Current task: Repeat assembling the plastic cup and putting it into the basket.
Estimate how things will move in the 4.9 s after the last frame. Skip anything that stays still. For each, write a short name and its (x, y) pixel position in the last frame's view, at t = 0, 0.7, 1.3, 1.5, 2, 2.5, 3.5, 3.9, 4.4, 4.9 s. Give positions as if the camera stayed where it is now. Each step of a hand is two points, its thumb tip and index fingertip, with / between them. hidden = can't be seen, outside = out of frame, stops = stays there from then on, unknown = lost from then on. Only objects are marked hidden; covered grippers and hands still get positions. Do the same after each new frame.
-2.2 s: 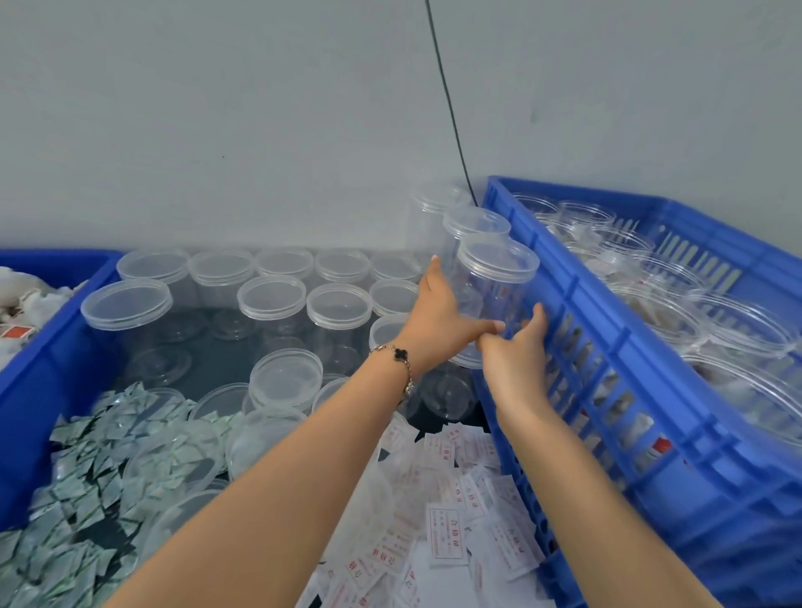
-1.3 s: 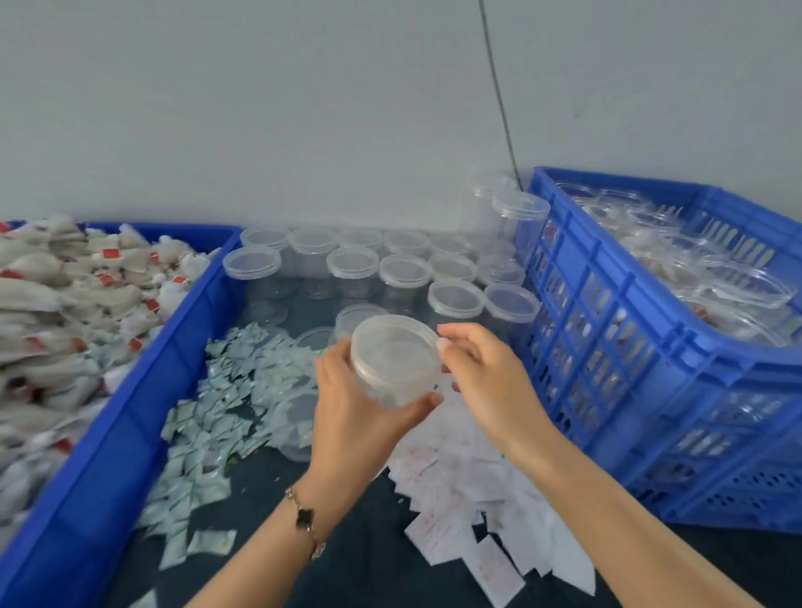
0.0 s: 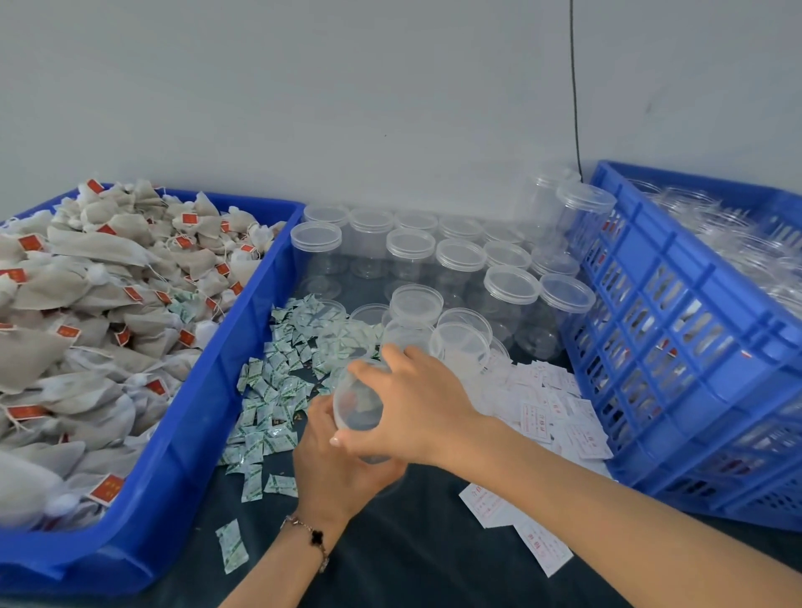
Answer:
clear plastic cup: (370, 429) (376, 448) (372, 446) (370, 447) (367, 447) (376, 436) (285, 370) (281, 367) (270, 394) (269, 405)
translucent round lid: (368, 399) (372, 411) (365, 404) (366, 404) (363, 417) (440, 283) (413, 300) (404, 306) stops
white tea bag: hidden hidden hidden hidden hidden hidden (199, 347) (200, 277) (260, 415) (260, 428)
left hand: (407, 452)/(340, 407) (410, 452)/(346, 398) (406, 455)/(344, 397) (408, 455)/(345, 404) (410, 455)/(347, 401) (408, 462)/(355, 401) (322, 375)/(247, 336) (325, 385)/(242, 348) (322, 407)/(233, 371) (293, 417)/(218, 386)
right hand: (330, 435)/(346, 362) (335, 432)/(312, 381) (311, 450)/(339, 368) (340, 443)/(343, 389) (383, 448)/(316, 414) (410, 286)/(454, 268) (183, 341)/(209, 328) (212, 261)/(206, 264) (142, 327)/(140, 330) (110, 388)/(109, 394)

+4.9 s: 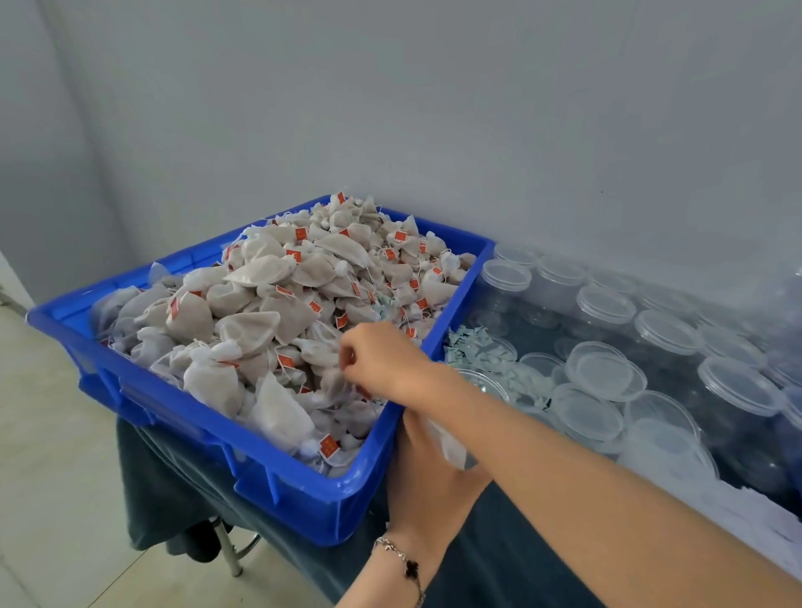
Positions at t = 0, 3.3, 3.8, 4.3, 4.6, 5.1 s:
white tea bag: hidden hidden hidden (387, 325) (471, 421) (473, 436)
left hand: (486, 447)/(422, 391) (481, 459)/(434, 403) unknown
right hand: (345, 364)/(341, 367) (353, 355)/(345, 351) (352, 370)/(351, 381) (404, 297)/(398, 303) (469, 377)/(465, 381) (467, 409)/(474, 418)

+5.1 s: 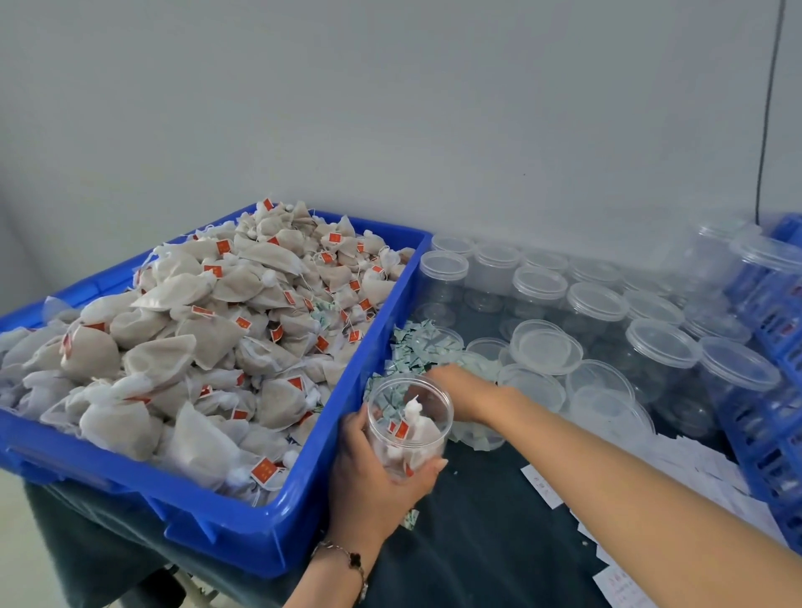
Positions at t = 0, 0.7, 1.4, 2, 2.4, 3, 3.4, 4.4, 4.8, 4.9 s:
clear plastic cup: (407, 427) (408, 427) (437, 407) (585, 447) (576, 475) (569, 476) (564, 471) (575, 481) outside outside
white tea bag: (419, 432) (420, 433) (451, 413) (601, 459) (590, 480) hidden hidden hidden hidden hidden
white paper label with red print: hidden hidden hidden (688, 513) (705, 476) (587, 454) (572, 475) (562, 475) outside outside
left hand: (443, 467)/(371, 409) (446, 465)/(371, 408) (484, 449)/(411, 379) (629, 510)/(560, 413) (614, 530)/(554, 445) (601, 533)/(548, 455) (604, 541)/(547, 454) (616, 538)/(555, 448) outside unknown
right hand: (416, 405)/(423, 413) (425, 335)/(434, 356) (651, 464)/(629, 434) (678, 523)/(682, 471) (717, 485)/(696, 454) (620, 487)/(586, 450) (575, 510)/(551, 472) (617, 450)/(614, 471) outside outside

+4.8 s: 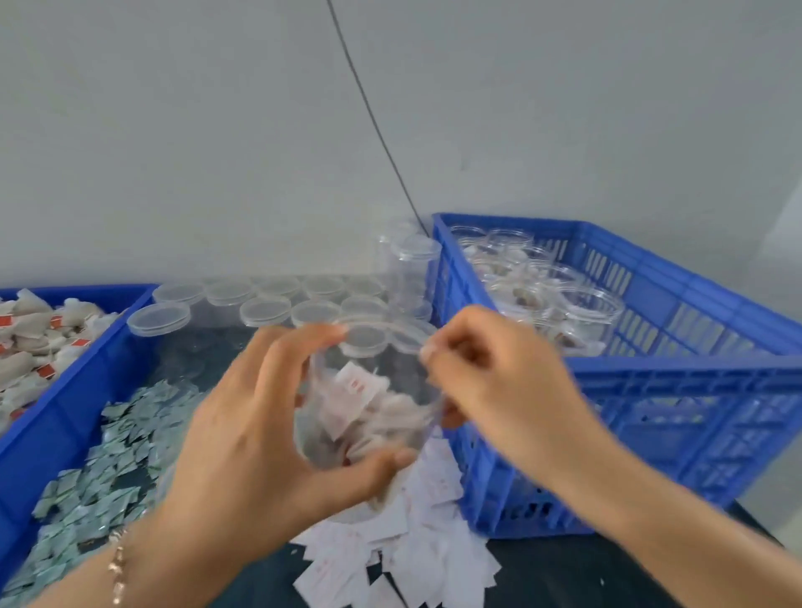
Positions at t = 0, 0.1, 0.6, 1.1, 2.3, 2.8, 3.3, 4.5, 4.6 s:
clear plastic cup: (372, 407) (491, 314) (731, 120) (685, 331) (603, 339) (603, 339) (603, 339) hidden hidden
clear plastic cup: (268, 327) (268, 327) (268, 327) (268, 327) (268, 327) (268, 327) (268, 327) (185, 289) (180, 332)
translucent round lid: (266, 310) (266, 310) (266, 310) (266, 310) (266, 310) (266, 310) (266, 310) (199, 258) (197, 296)
white paper label with red print: (351, 396) (466, 295) hidden hidden (617, 345) hidden hidden hidden hidden
left hand: (425, 443)/(354, 307) (558, 347)/(490, 222) (766, 106)/(714, 76) (720, 309)/(690, 296) (614, 323)/(621, 323) (322, 265)/(333, 251) (243, 369)/(235, 339) (221, 299)/(173, 247) (220, 357)/(159, 299)
right hand: (430, 339)/(436, 357) (537, 252)/(544, 286) outside (741, 285)/(743, 300) (671, 316)/(682, 327) (444, 235)/(429, 245) (312, 351)/(314, 357) (144, 289)/(174, 221) (128, 355)/(163, 277)

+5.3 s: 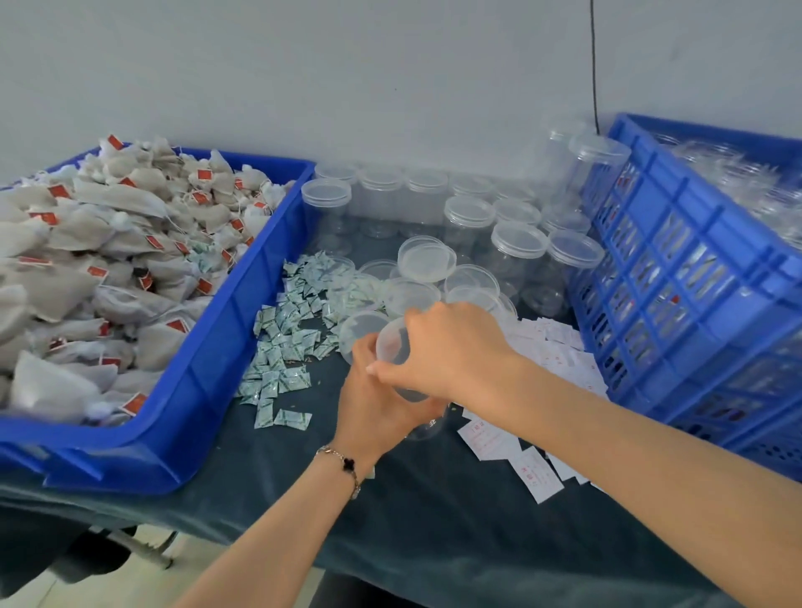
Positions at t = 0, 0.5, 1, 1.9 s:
right hand: (362, 362)/(422, 346) (405, 397)/(364, 338) (410, 398)/(365, 349) (385, 375)/(389, 340)

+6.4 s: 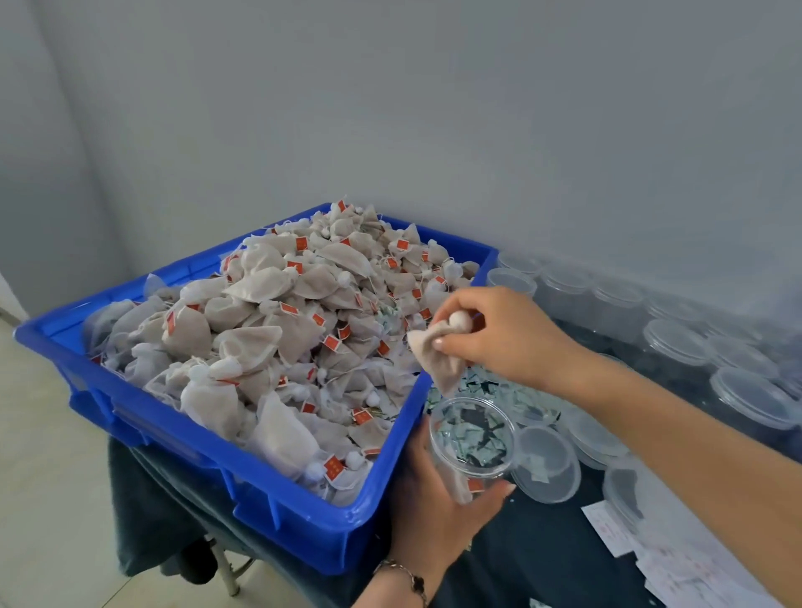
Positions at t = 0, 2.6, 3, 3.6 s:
white tea bag: hidden (429, 340) (469, 456) (468, 459)
left hand: (505, 485)/(425, 407) (555, 457)/(464, 371) (509, 492)/(430, 412) (502, 472)/(432, 404)
right hand: (430, 342)/(430, 333) (430, 353)/(423, 332) (434, 362)/(434, 361) (376, 377)/(383, 363)

